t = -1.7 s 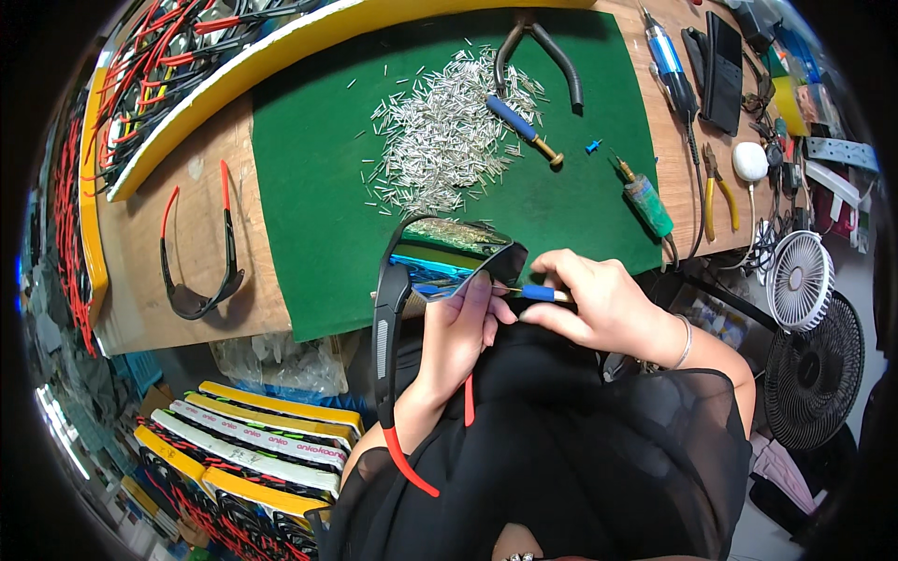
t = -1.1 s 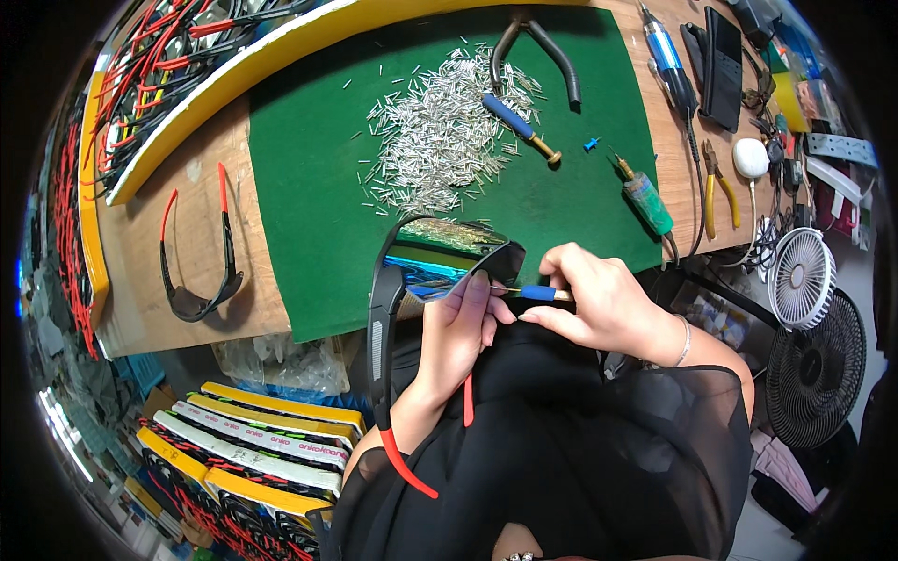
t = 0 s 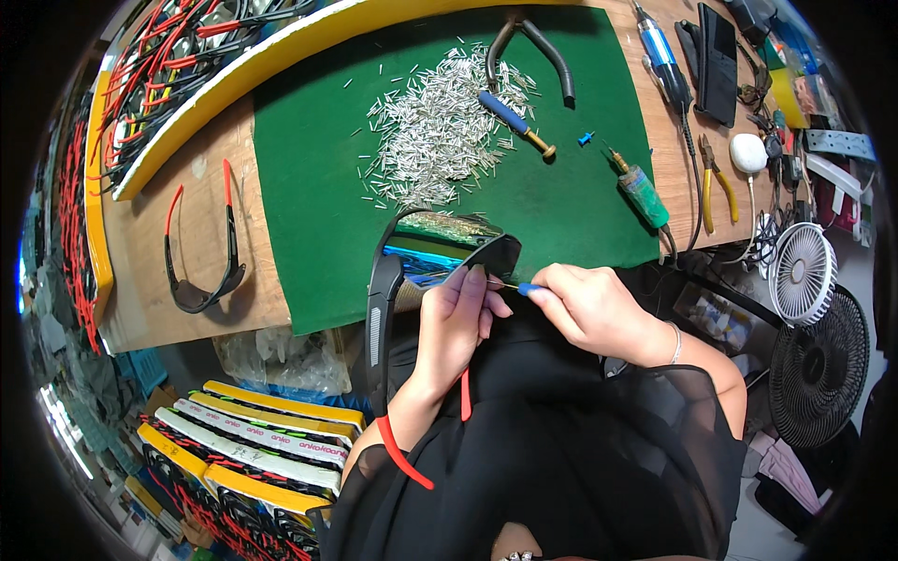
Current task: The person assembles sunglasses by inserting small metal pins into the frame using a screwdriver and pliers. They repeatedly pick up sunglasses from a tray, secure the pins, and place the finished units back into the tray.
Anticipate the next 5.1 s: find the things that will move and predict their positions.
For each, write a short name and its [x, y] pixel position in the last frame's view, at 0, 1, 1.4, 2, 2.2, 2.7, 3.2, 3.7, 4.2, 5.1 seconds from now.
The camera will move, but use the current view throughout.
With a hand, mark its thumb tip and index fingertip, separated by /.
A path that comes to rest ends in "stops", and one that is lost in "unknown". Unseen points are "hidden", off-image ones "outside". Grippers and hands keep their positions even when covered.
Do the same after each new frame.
black sunglasses with red tips and mirrored lens: [435, 255] [438, 245] [433, 284] [449, 308] [453, 306] [428, 305] [429, 305] [483, 332] [376, 253] [535, 239]
blue-handled brass screwdriver: [530, 289] [529, 154] stops
yellow-handled pliers: [714, 180] [707, 169] [580, 311] [542, 321] [543, 321] [535, 319] [532, 321] [565, 347] [731, 220] [719, 205]
left hand: [476, 265]/[498, 287] [495, 272]/[513, 289] [470, 275]/[488, 292] [448, 283]/[469, 293] [448, 279]/[469, 294] [456, 279]/[473, 297] [466, 283]/[476, 306] [426, 286]/[450, 304] [451, 261]/[474, 278] [503, 304]/[520, 290]
right hand: [533, 308]/[546, 276] [700, 185]/[714, 194] [585, 330]/[589, 277] [530, 335]/[524, 302] [529, 334]/[523, 300] [529, 339]/[523, 305] [528, 340]/[522, 305] [549, 342]/[548, 317] [711, 231]/[726, 214] [532, 249]/[529, 247]

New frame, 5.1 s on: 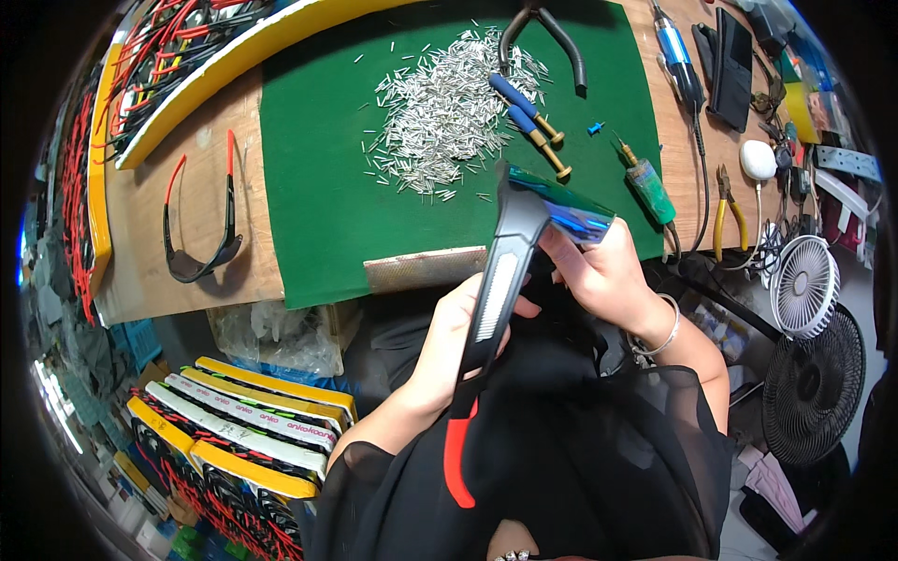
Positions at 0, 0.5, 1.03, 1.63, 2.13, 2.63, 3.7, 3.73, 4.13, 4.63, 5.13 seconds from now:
black sunglasses with red tips and mirrored lens: [540, 224] [538, 268] [507, 244] [363, 238] [373, 232] [378, 255] [360, 230] [361, 229] [370, 238] stops
green corded electric screwdriver: [648, 189] [648, 189] [648, 189] [643, 172] [593, 182] [535, 196] [541, 204] [546, 206] [552, 204] [546, 208] [537, 205]
left hand: [503, 289]/[522, 276] [507, 285]/[525, 272] [503, 277]/[521, 274] [437, 254]/[459, 270] [437, 246]/[459, 263] [439, 251]/[462, 270] [431, 248]/[459, 265] [432, 248]/[459, 264] [441, 248]/[464, 264] stops
right hand: [536, 233]/[533, 232] [543, 243]/[529, 225] [525, 242]/[519, 234] [635, 184]/[652, 146] [541, 229]/[529, 177] [519, 216]/[502, 179] [527, 221]/[500, 184] [532, 225]/[506, 187] [537, 225]/[514, 185] [542, 226]/[512, 193] [531, 225]/[499, 192]

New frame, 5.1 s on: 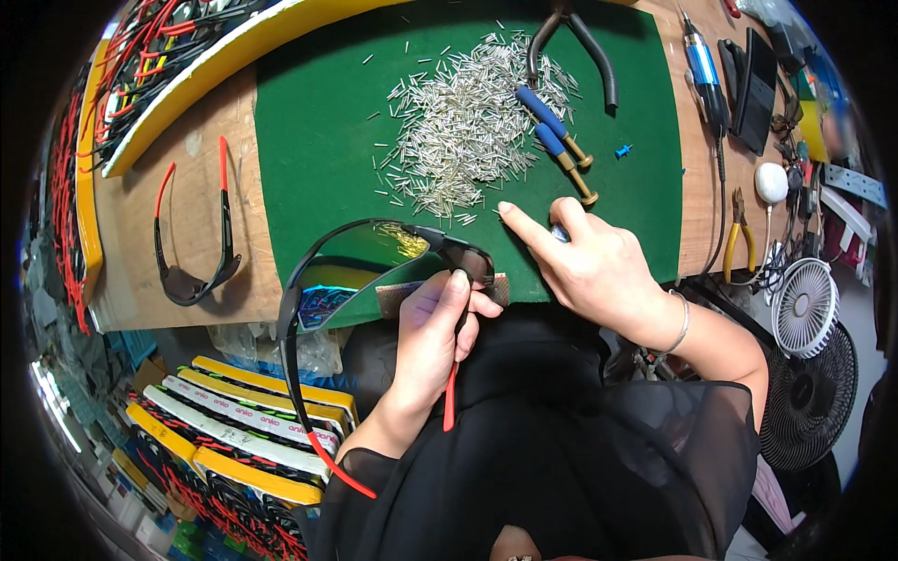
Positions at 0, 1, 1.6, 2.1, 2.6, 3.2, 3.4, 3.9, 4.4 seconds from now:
black sunglasses with red tips and mirrored lens: [376, 258] [391, 247] [400, 239] [407, 235] [406, 233] [452, 236] [454, 263] [490, 237] [458, 345]
green corded electric screwdriver: [560, 233] [538, 300] [510, 286] hidden hidden hidden [672, 220] stops
left hand: [454, 270]/[478, 286] [459, 268]/[487, 283] [461, 264]/[487, 279] [463, 268]/[488, 284] [462, 268]/[485, 286] [508, 285]/[527, 288] [508, 305]/[527, 285] [504, 307]/[514, 281] [440, 259]/[449, 235]
right hand: [550, 249]/[519, 215] [534, 307]/[514, 281] [531, 300]/[518, 270] [531, 301]/[507, 271] [525, 300]/[503, 268] [641, 211]/[653, 169] [569, 294]/[573, 221] [519, 260]/[513, 257] [481, 275]/[459, 206]

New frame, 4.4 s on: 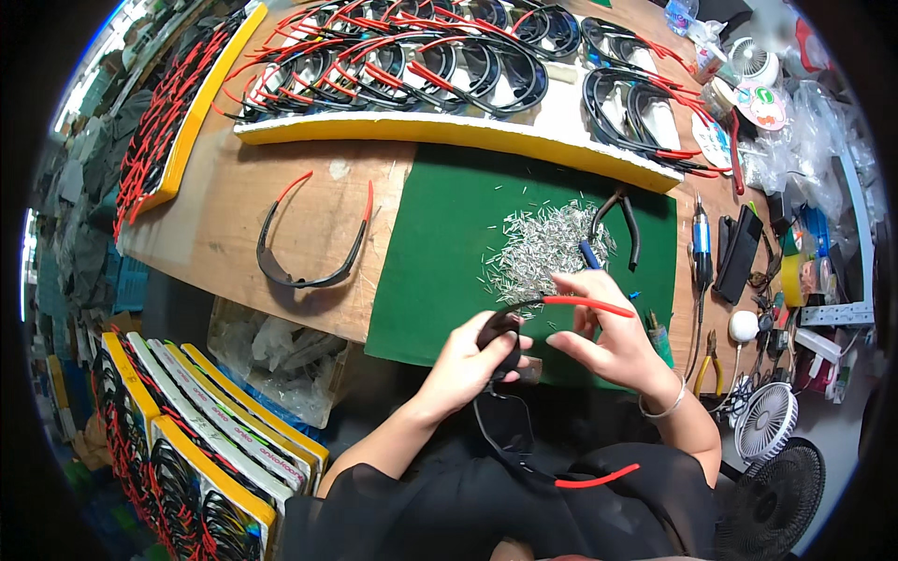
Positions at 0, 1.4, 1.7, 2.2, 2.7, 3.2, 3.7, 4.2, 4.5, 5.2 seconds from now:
black sunglasses with red tips and mirrored lens: [505, 393] [338, 232] [598, 68] [585, 87] [587, 89] [597, 89] [596, 95] [595, 101] stops
black sunglasses with red tips and mirrored lens: [302, 264] [319, 215] [586, 64] [577, 85] [579, 87] [588, 87] [587, 93] [586, 100] stops
black sunglasses with red tips and mirrored lens: hidden [619, 40] [619, 40] [619, 40] [619, 40] [619, 40] [617, 44] [578, 15] outside [403, 241]
black sunglasses with red tips and orange mirrored lens: hidden [635, 49] [635, 49] [635, 49] [635, 49] [635, 49] [628, 51] [586, 8] outside [387, 228]
left hand: [516, 328]/[522, 317] [228, 268]/[233, 260] [400, 172]/[396, 158] [476, 167]/[469, 145] [522, 153]/[520, 134] [526, 174]/[522, 145] [480, 206]/[481, 197] [483, 213]/[485, 205] [478, 201]/[474, 186] [373, 274]/[350, 256]
right hand: [549, 337]/[550, 293] [376, 262]/[378, 257] [571, 117]/[576, 111] [551, 125]/[571, 118] [571, 132]/[577, 123] [567, 123]/[594, 112] [584, 50]/[595, 45] [601, 17]/[619, 14] [599, 11]/[617, 5] [423, 285]/[439, 261]

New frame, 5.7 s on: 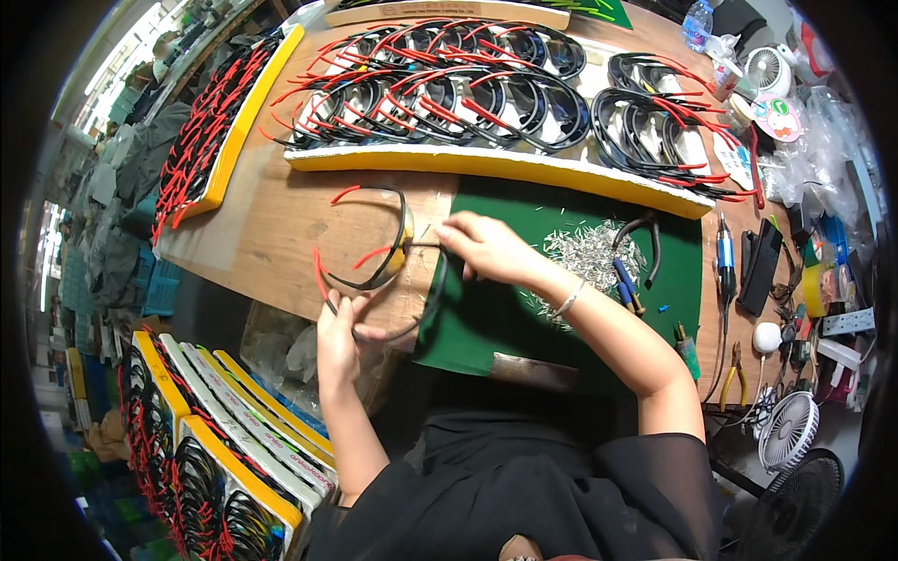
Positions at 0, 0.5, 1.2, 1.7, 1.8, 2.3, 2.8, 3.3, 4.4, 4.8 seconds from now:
blue-handled brass screwdriver: [626, 299] [626, 299] [626, 299] [626, 299] [626, 299] [622, 287] [613, 390] [602, 392] [601, 392] [619, 371]
black sunglasses with red tips and mirrored lens: [425, 302] [526, 382] [581, 419] [577, 443] [574, 443] [529, 435] [550, 447] [544, 446] [564, 449] [567, 439]
left hand: [343, 299]/[344, 291] [478, 324]/[484, 307] [603, 384]/[604, 377] [608, 401]/[618, 408] [605, 403]/[614, 413] [574, 391]/[582, 408] [575, 397]/[589, 411] [572, 397]/[586, 409] [579, 401]/[589, 415] [585, 403]/[592, 397]
right hand: [439, 241]/[448, 239] [582, 395]/[576, 386] [642, 356]/[640, 324] [613, 349]/[612, 346] [611, 349]/[611, 344] [624, 299]/[632, 289] [612, 397]/[600, 388] [612, 405]/[602, 393] [602, 387]/[605, 397] [605, 384]/[606, 374]

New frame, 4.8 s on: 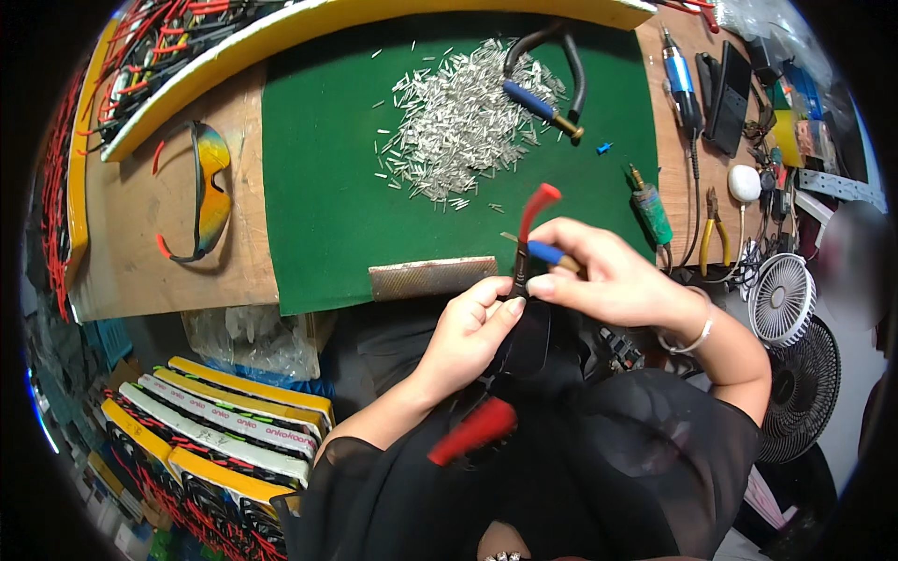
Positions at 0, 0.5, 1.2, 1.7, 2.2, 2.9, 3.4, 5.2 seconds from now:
blue-handled brass screwdriver: [553, 257] [529, 256] [509, 450] [589, 263] [540, 290] [543, 284] [534, 283] [567, 293]
black sunglasses with red tips and mirrored lens: [502, 365] [503, 378] [515, 301] [415, 215] [407, 232] [421, 266] [443, 303] [476, 288]
left hand: [518, 302]/[527, 288] [515, 296]/[515, 281] [512, 299]/[522, 264] [482, 268]/[502, 283] [481, 264]/[503, 285] [487, 263]/[505, 286] [479, 265]/[499, 280] [480, 267]/[498, 288]
right hand: [535, 281]/[535, 259] [516, 283]/[528, 263] [538, 387]/[529, 364] [598, 281]/[580, 246] [550, 300]/[541, 280] [549, 292]/[541, 281] [541, 297]/[543, 276] [547, 293]/[547, 290]

